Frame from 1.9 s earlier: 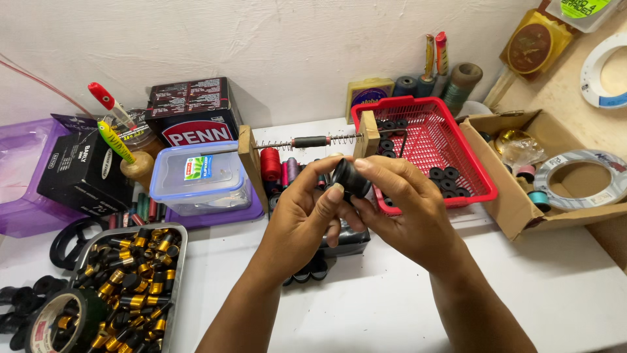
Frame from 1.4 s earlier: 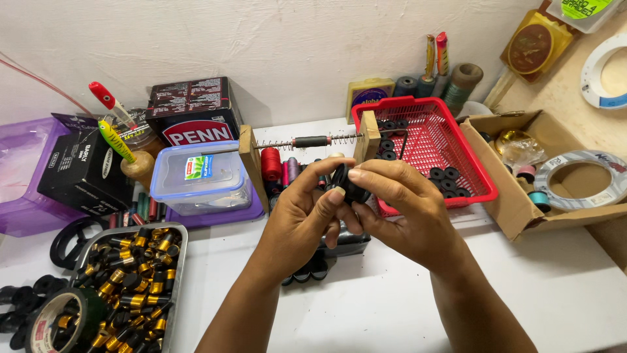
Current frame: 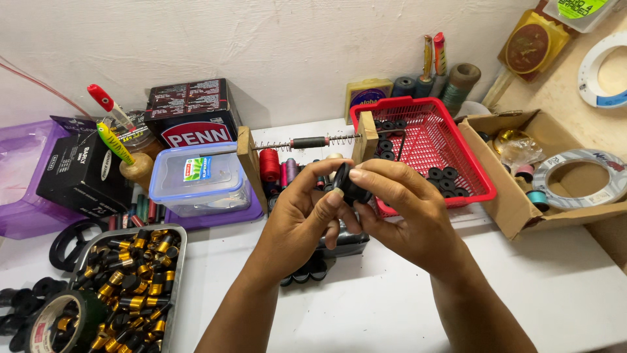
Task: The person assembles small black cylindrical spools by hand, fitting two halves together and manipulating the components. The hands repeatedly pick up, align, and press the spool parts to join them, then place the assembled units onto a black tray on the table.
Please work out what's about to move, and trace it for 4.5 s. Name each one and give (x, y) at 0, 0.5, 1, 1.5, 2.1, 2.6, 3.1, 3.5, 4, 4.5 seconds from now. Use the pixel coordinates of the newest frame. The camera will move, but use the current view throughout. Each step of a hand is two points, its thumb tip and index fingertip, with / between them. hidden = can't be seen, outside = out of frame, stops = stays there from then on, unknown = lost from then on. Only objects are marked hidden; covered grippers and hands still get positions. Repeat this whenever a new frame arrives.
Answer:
left hand: (338, 191)/(352, 162) (341, 193)/(351, 166) (339, 193)/(349, 167) (342, 196)/(351, 168) (343, 198)/(352, 163) (346, 202)/(358, 167) (345, 199)/(355, 169) (345, 202)/(352, 166) stops

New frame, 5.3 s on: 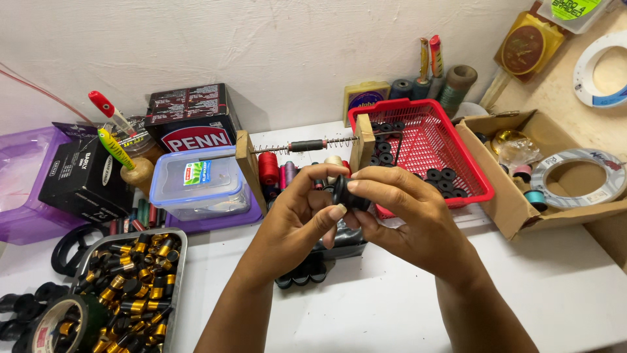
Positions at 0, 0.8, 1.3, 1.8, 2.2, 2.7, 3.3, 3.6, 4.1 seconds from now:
black cylindrical spool: (351, 194) (349, 193) (349, 194) (351, 197) (354, 200) (385, 191) (379, 161) (347, 190) (345, 231)
left hand: (342, 208)/(348, 172) (340, 207)/(343, 175) (342, 210)/(344, 176) (345, 215)/(347, 175) (344, 219)/(348, 179) (334, 187)/(342, 194) (345, 223)/(345, 222) (323, 212)/(322, 207) (320, 207)/(322, 205)
right hand: (355, 211)/(347, 183) (356, 209)/(350, 177) (356, 211)/(346, 186) (357, 213)/(346, 189) (361, 217)/(358, 178) (405, 203)/(401, 173) (389, 168)/(385, 152) (359, 200)/(353, 182) (352, 243)/(348, 225)

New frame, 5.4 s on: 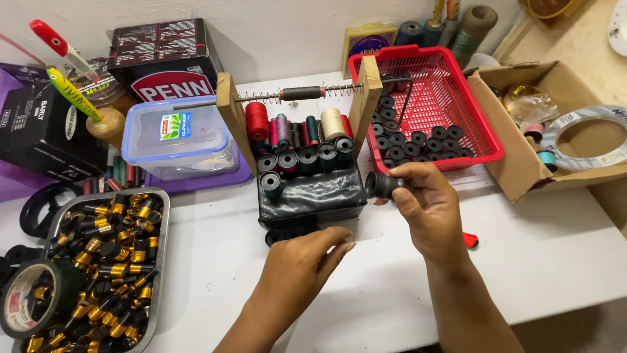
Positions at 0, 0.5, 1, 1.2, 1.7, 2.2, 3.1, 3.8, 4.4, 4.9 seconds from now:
black cylindrical spool: (382, 185) (356, 192) (323, 225) (321, 234) (324, 244) (368, 235) (347, 201) (317, 230) (319, 246) (357, 242)
left hand: (347, 247)/(346, 241) (328, 241)/(331, 237) (293, 220)/(291, 217) (292, 215)/(290, 213) (295, 212)/(292, 211) (321, 223)/(321, 229) (316, 251)/(317, 250) (282, 221)/(283, 221) (287, 213)/(285, 212) (309, 219)/(311, 218)
right hand: (397, 190)/(395, 175) (365, 196)/(363, 181) (331, 235)/(326, 219) (326, 245)/(323, 229) (333, 257)/(329, 239) (381, 247)/(383, 229) (355, 206)/(353, 192) (326, 246)/(322, 234) (330, 256)/(323, 243) (374, 251)/(372, 235)

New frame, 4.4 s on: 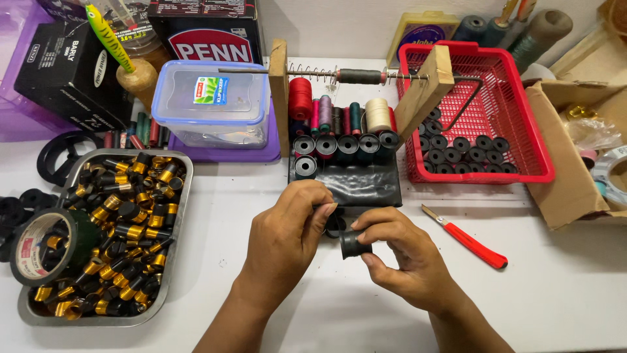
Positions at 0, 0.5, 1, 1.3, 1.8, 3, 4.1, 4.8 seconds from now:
black cylindrical spool: (355, 244) (402, 249) (432, 192) (403, 193) (356, 230) (398, 241) (357, 222) (355, 240)
left hand: (328, 205)/(326, 203) (351, 214)/(351, 213) (387, 258)/(383, 236) (382, 251)/(379, 250) (337, 211)/(335, 210) (351, 211)/(355, 216) (335, 216)/(334, 218) (328, 199)/(327, 203)
right hand: (364, 257)/(361, 243) (419, 262)/(420, 245) (448, 200)/(450, 186) (412, 200)/(412, 185) (363, 240)/(361, 226) (413, 252)/(415, 235) (365, 233)/(364, 215) (363, 254)/(359, 229)

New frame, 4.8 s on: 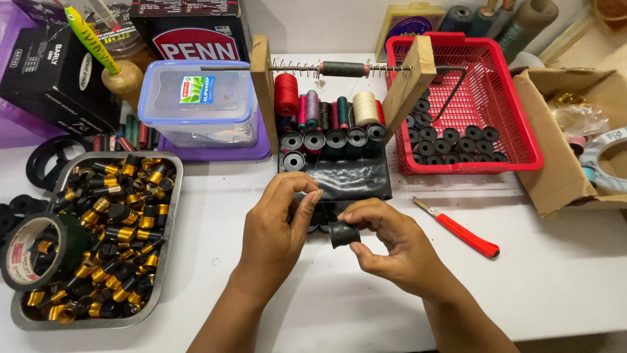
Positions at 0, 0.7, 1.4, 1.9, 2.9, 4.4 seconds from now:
black cylindrical spool: (344, 233) (404, 221) (393, 181) (354, 204) (342, 239) (363, 200)
left hand: (314, 193)/(314, 197) (360, 226)/(362, 212) (368, 264)/(364, 266) (319, 224)/(321, 227) (301, 191)/(304, 199) (334, 242)/(337, 243)
right hand: (351, 247)/(347, 222) (416, 234)/(420, 210) (401, 188)/(400, 172) (360, 218)/(360, 198) (351, 250)/(347, 237) (368, 208)/(369, 192)

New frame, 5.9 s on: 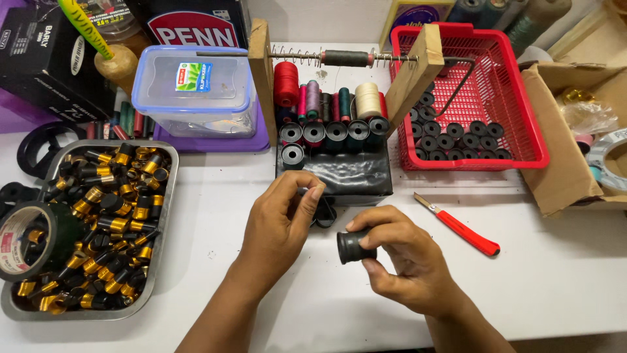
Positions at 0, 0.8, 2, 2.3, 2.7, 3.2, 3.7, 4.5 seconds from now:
black cylindrical spool: (356, 246) (401, 180) (337, 231) (343, 239) (383, 231) (397, 182) (342, 216) (344, 247)
left hand: (317, 190)/(318, 195) (368, 252)/(367, 238) (307, 193)/(305, 196) (311, 190)/(308, 196) (339, 205)/(336, 207) (363, 260)/(360, 258) (312, 210)/(313, 215) (316, 196)/(317, 199)
right hand: (364, 262)/(366, 247) (404, 189)/(408, 173) (344, 241)/(343, 229) (350, 252)/(352, 239) (395, 243)/(401, 230) (404, 188)/(407, 177) (346, 230)/(348, 213) (349, 261)/(353, 242)

